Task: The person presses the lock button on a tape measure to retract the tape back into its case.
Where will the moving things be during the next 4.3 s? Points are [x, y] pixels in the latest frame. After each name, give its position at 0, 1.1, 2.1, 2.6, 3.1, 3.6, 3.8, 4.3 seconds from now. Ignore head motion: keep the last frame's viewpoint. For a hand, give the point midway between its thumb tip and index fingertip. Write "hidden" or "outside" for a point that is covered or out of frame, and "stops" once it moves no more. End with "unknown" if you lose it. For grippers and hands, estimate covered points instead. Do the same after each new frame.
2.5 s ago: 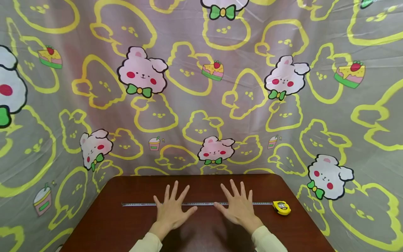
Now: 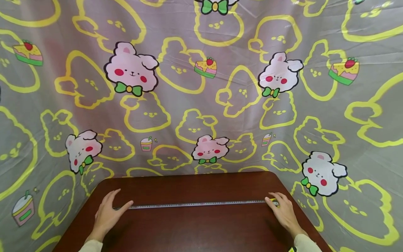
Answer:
yellow tape measure: [275, 202] [275, 202] [274, 203] [276, 199] [282, 194] [283, 191] stops
left hand: [124, 196] [121, 210] [114, 209] [107, 206] [106, 199] [103, 195] stops
right hand: [268, 196] [270, 203] [271, 203] [273, 198] [277, 194] [278, 189] stops

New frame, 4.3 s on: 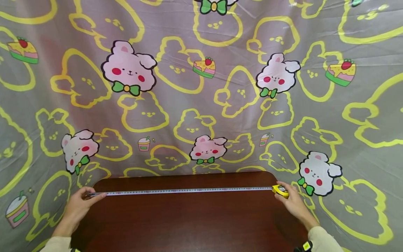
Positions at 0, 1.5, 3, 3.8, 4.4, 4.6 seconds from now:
yellow tape measure: [281, 190] [265, 194] [250, 193] [241, 194] [234, 195] [233, 195]
left hand: [99, 194] [114, 197] [126, 196] [136, 195] [144, 194] [145, 194]
right hand: [277, 189] [260, 193] [245, 194] [236, 195] [229, 196] [228, 196]

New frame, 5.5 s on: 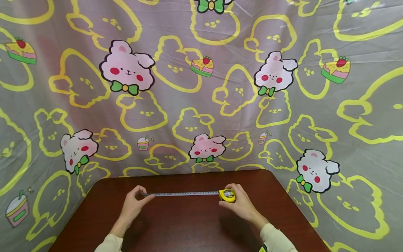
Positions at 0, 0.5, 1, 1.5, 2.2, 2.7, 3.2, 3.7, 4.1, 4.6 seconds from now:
yellow tape measure: [227, 195] [223, 197] [218, 197] [214, 198] [208, 201] [205, 202] [203, 202] [201, 202] stops
left hand: [149, 195] [154, 197] [163, 198] [171, 200] [176, 200] [182, 201] [189, 201] [190, 200] stops
right hand: [222, 196] [217, 198] [213, 198] [207, 199] [203, 202] [199, 203] [196, 203] stops

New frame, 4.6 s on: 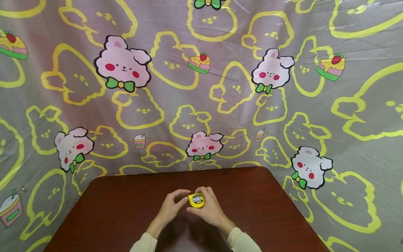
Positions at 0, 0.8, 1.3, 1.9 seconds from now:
yellow tape measure: [196, 200] [199, 209] [198, 216] [197, 218]
right hand: [191, 202] [193, 210] [193, 218] [193, 220]

